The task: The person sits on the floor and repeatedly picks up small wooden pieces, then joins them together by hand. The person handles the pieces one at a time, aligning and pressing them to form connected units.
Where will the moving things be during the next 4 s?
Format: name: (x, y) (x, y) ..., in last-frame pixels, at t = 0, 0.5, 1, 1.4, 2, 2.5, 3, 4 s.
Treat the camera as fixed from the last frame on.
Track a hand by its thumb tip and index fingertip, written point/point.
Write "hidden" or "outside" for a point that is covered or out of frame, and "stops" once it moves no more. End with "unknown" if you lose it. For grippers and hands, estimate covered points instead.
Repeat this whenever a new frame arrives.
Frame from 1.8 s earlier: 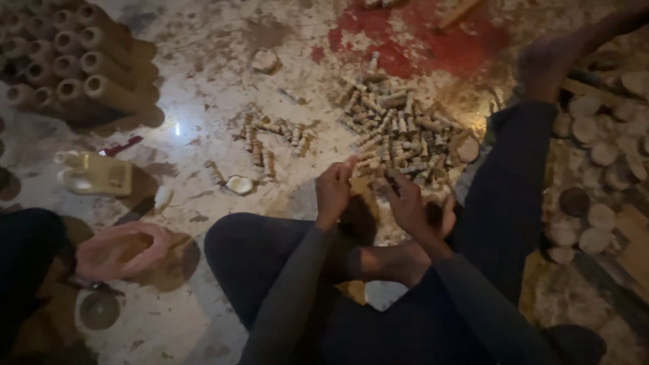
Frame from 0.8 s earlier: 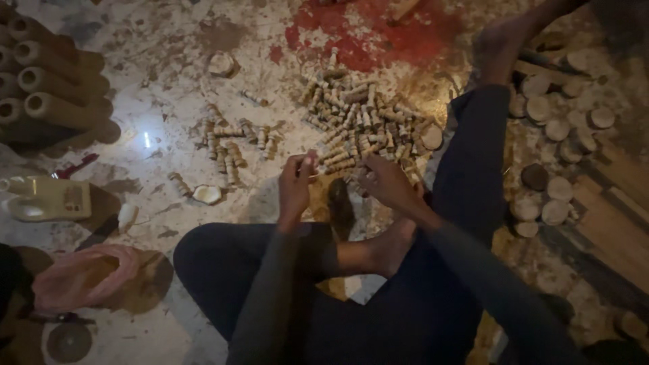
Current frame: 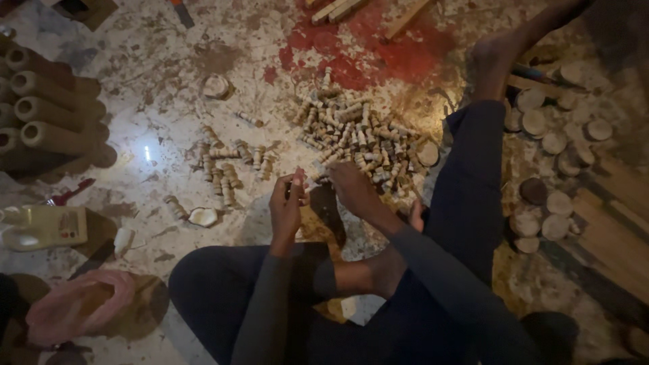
small turned wooden spindle: hidden (361, 162) (354, 161) (350, 164) (344, 178) (342, 188) (343, 197) (346, 192)
left hand: (296, 178)/(301, 178) (306, 177)/(310, 176) (307, 176)/(313, 177) (306, 178)/(310, 177) (321, 179)/(325, 171) (334, 186)/(340, 179) (334, 183)/(344, 183) (330, 184)/(341, 178)
right hand: (330, 178)/(325, 169) (351, 162)/(362, 147) (350, 166)/(353, 152) (345, 169)/(350, 157) (342, 181)/(340, 169) (344, 186)/(343, 189) (345, 204)/(344, 189) (345, 194)/(345, 196)

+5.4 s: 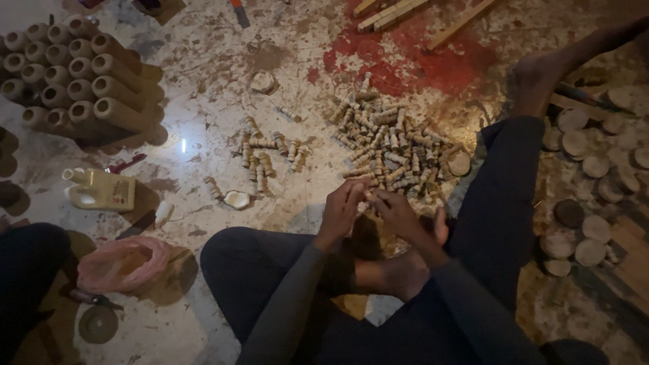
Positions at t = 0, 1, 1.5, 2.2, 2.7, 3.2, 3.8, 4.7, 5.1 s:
left hand: (360, 187)/(367, 182) (346, 179)/(358, 184) (355, 185)/(364, 179) (357, 188)/(364, 186) (352, 183)/(360, 180) (345, 184)/(355, 180) (353, 183)/(364, 188) stops

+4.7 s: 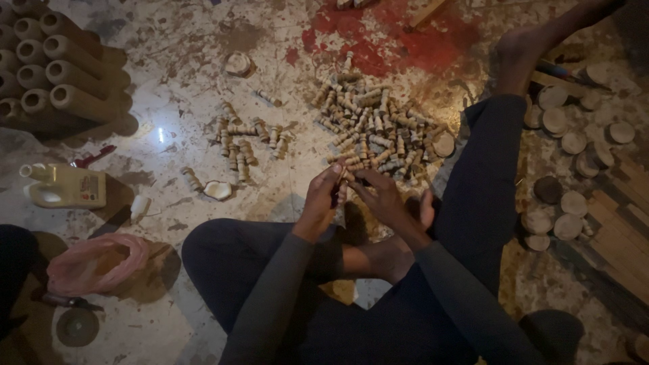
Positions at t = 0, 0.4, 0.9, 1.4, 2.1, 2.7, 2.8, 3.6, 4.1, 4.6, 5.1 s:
left hand: (336, 167)/(347, 160) (338, 169)/(348, 162) (343, 167)/(351, 165) (341, 170)/(348, 166) (338, 169)/(345, 165) (328, 167)/(340, 172) (320, 160)/(330, 170) (334, 168)/(344, 165) (332, 165)/(335, 161) (340, 171)/(344, 165) (343, 175)/(349, 169)
right hand: (355, 187)/(356, 173) (354, 183)/(350, 190) (355, 184)/(354, 179) (353, 186)/(356, 180) (354, 178)/(351, 178) (356, 183)/(356, 173) (356, 180)/(357, 169) (352, 179)/(350, 181) (357, 176)/(360, 162) (352, 181)/(352, 183) (348, 190)/(353, 187)

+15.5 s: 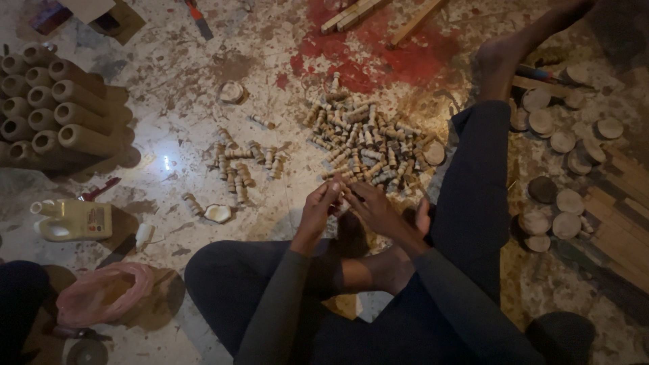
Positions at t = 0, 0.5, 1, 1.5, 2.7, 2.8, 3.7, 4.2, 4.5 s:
left hand: (335, 184)/(345, 190) (337, 188)/(339, 181) (336, 187)/(348, 185) (339, 188)/(342, 181) (332, 183)/(342, 189) (331, 183)/(340, 190) (330, 187)/(338, 182) (323, 187)/(331, 178) (324, 188)/(336, 189)
right hand: (347, 197)/(346, 188) (349, 203)/(351, 194) (352, 197)/(355, 212) (347, 201)/(344, 190) (350, 195)/(351, 186) stops

